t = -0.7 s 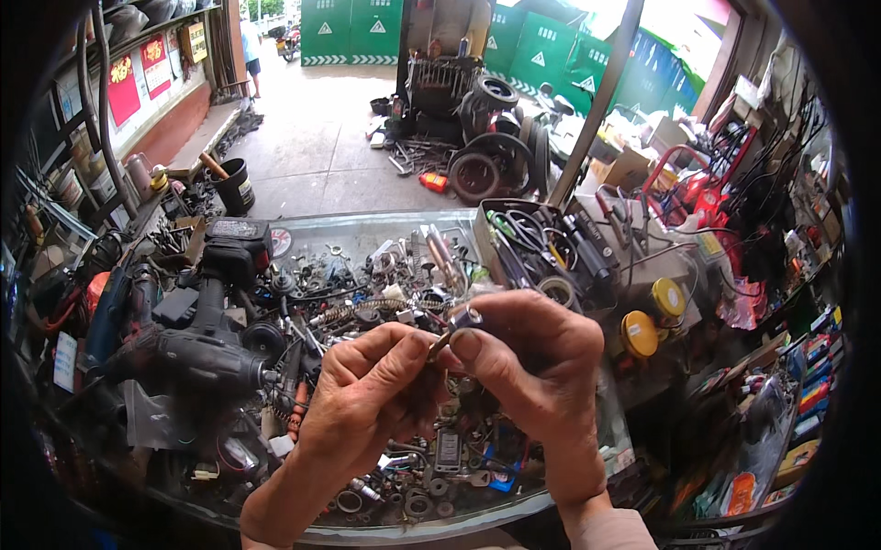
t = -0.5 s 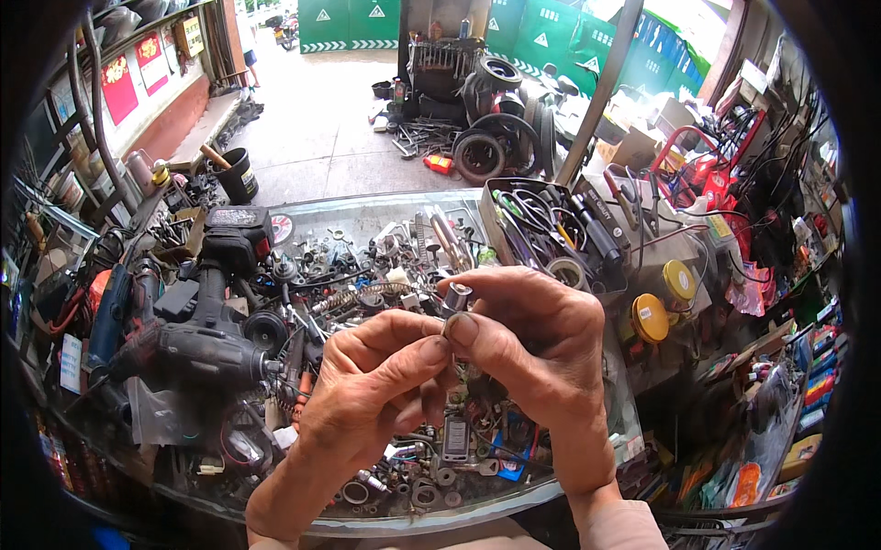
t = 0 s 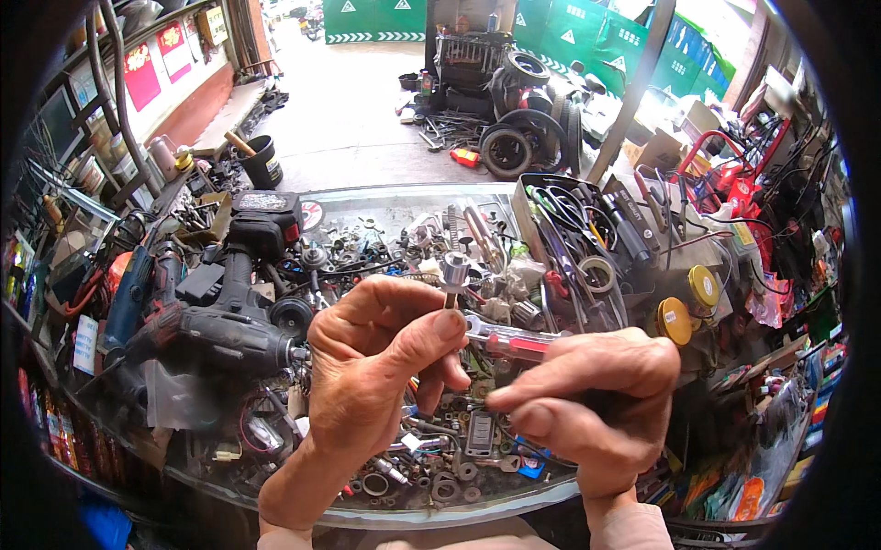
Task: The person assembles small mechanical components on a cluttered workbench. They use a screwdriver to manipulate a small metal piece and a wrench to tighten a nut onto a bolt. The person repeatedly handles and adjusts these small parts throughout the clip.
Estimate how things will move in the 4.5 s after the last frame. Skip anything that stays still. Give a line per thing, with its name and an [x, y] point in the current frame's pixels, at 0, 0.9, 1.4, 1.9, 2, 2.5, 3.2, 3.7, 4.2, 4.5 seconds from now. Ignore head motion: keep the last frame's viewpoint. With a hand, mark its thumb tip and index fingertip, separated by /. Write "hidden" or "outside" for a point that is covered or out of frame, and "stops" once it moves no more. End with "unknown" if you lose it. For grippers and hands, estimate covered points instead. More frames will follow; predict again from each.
small metal bulb socket with wires: [454, 271] [444, 274] [449, 288] [457, 298] [428, 277] hidden hidden hidden [395, 287] [409, 283]
left hand: [449, 320]/[446, 303] [441, 319]/[434, 305] [441, 322]/[435, 309] [447, 328]/[441, 318] [427, 311]/[423, 304] [374, 289]/[373, 284] [414, 351]/[417, 338] [428, 347]/[429, 329] [380, 308]/[372, 287] [389, 301]/[401, 292]
right hand: [516, 388]/[508, 359] [494, 374]/[486, 289] [480, 383]/[470, 280] [465, 399]/[462, 282] [464, 424]/[454, 303] [478, 386]/[445, 344] [437, 390]/[432, 345] [442, 393]/[449, 340] [549, 254]/[526, 249] [559, 251]/[542, 227]

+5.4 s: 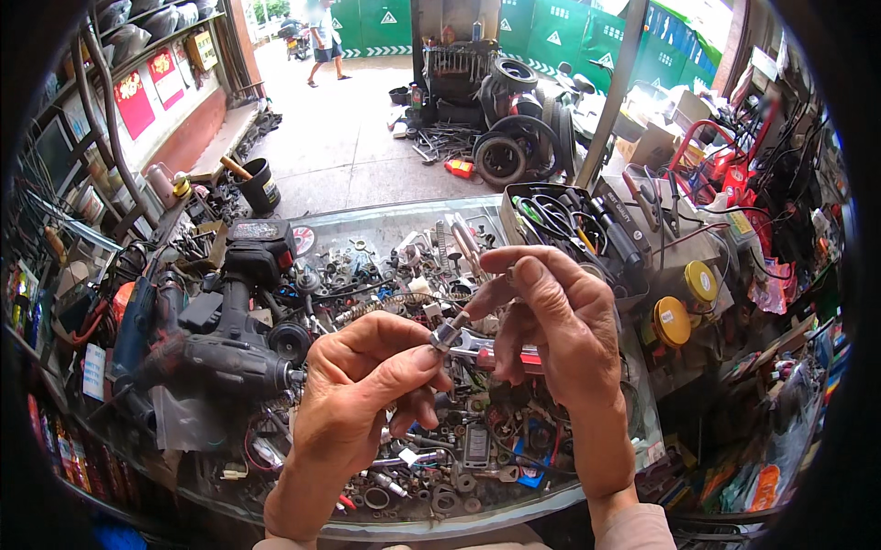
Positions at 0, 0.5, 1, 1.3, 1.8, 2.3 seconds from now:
small metal bulb socket with wires: [445, 335] [459, 346] [457, 342] [469, 343] stops
left hand: [425, 351]/[431, 341] [438, 360]/[446, 347] [439, 356]/[451, 345] [453, 361]/[467, 349] [451, 360]/[457, 347] [449, 358]/[455, 344]
right hand: [527, 264]/[491, 261] [504, 294]/[474, 280] [482, 320]/[474, 294] [495, 328]/[487, 295] [486, 333]/[492, 314] [519, 303]/[510, 291]

